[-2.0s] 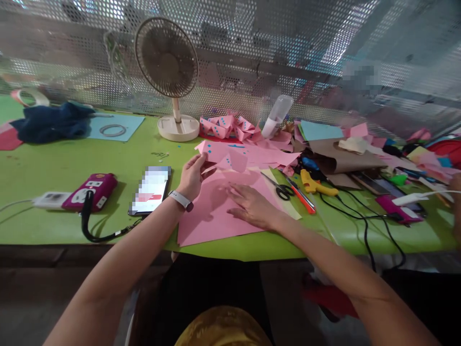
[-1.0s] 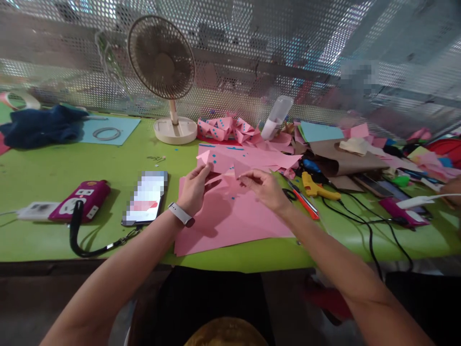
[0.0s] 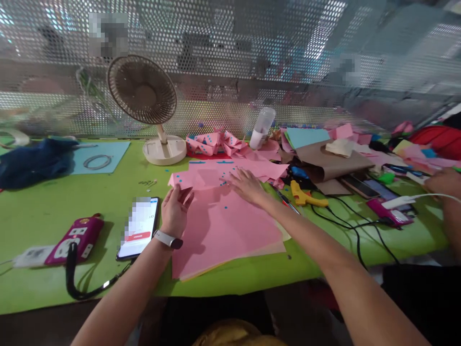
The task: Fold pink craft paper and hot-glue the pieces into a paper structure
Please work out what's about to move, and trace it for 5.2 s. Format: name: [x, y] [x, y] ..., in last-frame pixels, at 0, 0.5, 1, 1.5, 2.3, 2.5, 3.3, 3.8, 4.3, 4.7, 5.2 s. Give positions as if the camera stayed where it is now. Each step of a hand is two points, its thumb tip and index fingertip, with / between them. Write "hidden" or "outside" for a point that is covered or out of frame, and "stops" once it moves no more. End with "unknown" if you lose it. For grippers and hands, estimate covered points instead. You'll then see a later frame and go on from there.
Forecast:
folded pink paper with blue dots: [187, 181] [190, 180] [187, 178] [188, 182] [197, 187] [198, 188] stops
left hand: [182, 184]/[180, 188] [182, 185]/[182, 187] [177, 184]/[178, 186] [184, 185]/[184, 188] [196, 189]/[195, 192] [199, 191]/[198, 194] [202, 192]/[202, 194] stops
right hand: [230, 185]/[230, 173] [223, 182]/[223, 173] [228, 177]/[224, 173] [232, 172]/[229, 172] [202, 187]/[198, 185] [204, 187]/[200, 185] [209, 182]/[207, 174] [207, 189]/[208, 173] stops

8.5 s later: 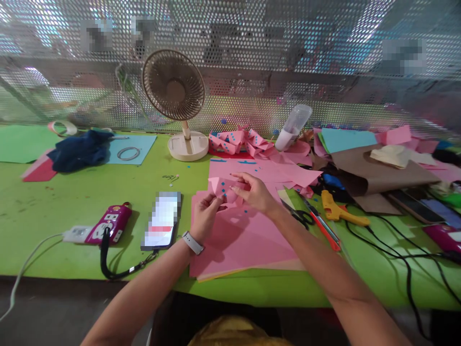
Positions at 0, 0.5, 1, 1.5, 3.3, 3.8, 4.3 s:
folded pink paper with blue dots: [224, 190] [221, 189] [221, 194] [217, 197] [215, 186] [217, 188] [219, 190]
yellow hot glue gun: [337, 210] [337, 210] [337, 210] [337, 210] [355, 201] [268, 196] [259, 207]
left hand: [225, 196]/[224, 199] [225, 194]/[222, 197] [221, 192]/[218, 202] [217, 189]/[217, 193] [228, 198]/[225, 189] [231, 201]/[230, 192] [234, 202]/[232, 194]
right hand: [232, 188]/[230, 175] [230, 190]/[227, 176] [227, 192]/[224, 179] [225, 197]/[222, 181] [357, 214]/[360, 196] [256, 207]/[257, 205] [249, 217]/[250, 214]

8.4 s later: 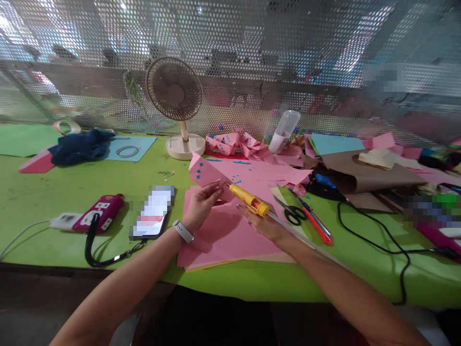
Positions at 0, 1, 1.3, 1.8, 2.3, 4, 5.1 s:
folded pink paper with blue dots: [210, 175] [210, 175] [210, 175] [211, 178] [206, 176] [199, 177] [201, 178]
yellow hot glue gun: hidden [250, 200] [250, 200] [259, 198] [327, 194] [323, 202] [323, 202]
left hand: [226, 191]/[224, 184] [225, 191]/[224, 182] [225, 191]/[224, 182] [224, 189]/[224, 182] [218, 185]/[216, 180] [211, 181]/[209, 179] [212, 182]/[211, 183]

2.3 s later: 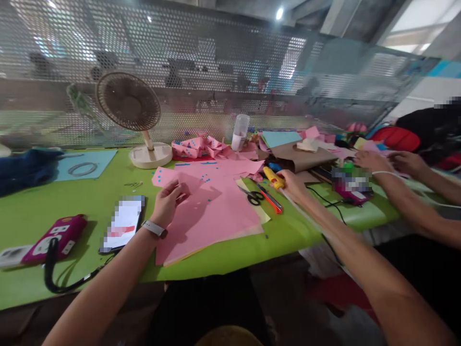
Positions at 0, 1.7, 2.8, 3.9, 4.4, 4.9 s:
right hand: [270, 184]/[275, 177] [208, 185]/[207, 175] [203, 184]/[203, 178] [205, 185]/[203, 178] [207, 175]/[203, 177] [211, 174]/[210, 176]

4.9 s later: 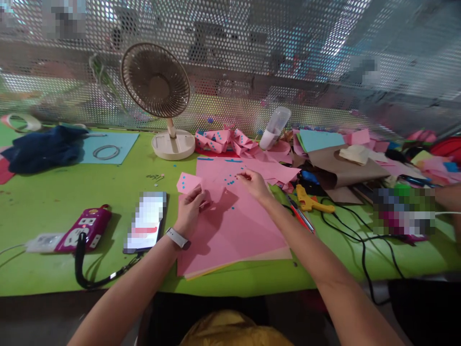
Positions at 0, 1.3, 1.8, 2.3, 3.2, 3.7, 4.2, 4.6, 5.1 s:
small blue paper dot: hidden hidden hidden hidden hidden [217, 181] [212, 186] stops
right hand: [237, 176]/[235, 177] [235, 179]/[235, 182] [234, 184]/[232, 184] [234, 181]/[232, 182] [238, 179]/[234, 181] [220, 182]/[219, 183] [215, 187]/[214, 188] [215, 188]/[214, 189] [214, 189]/[212, 191]

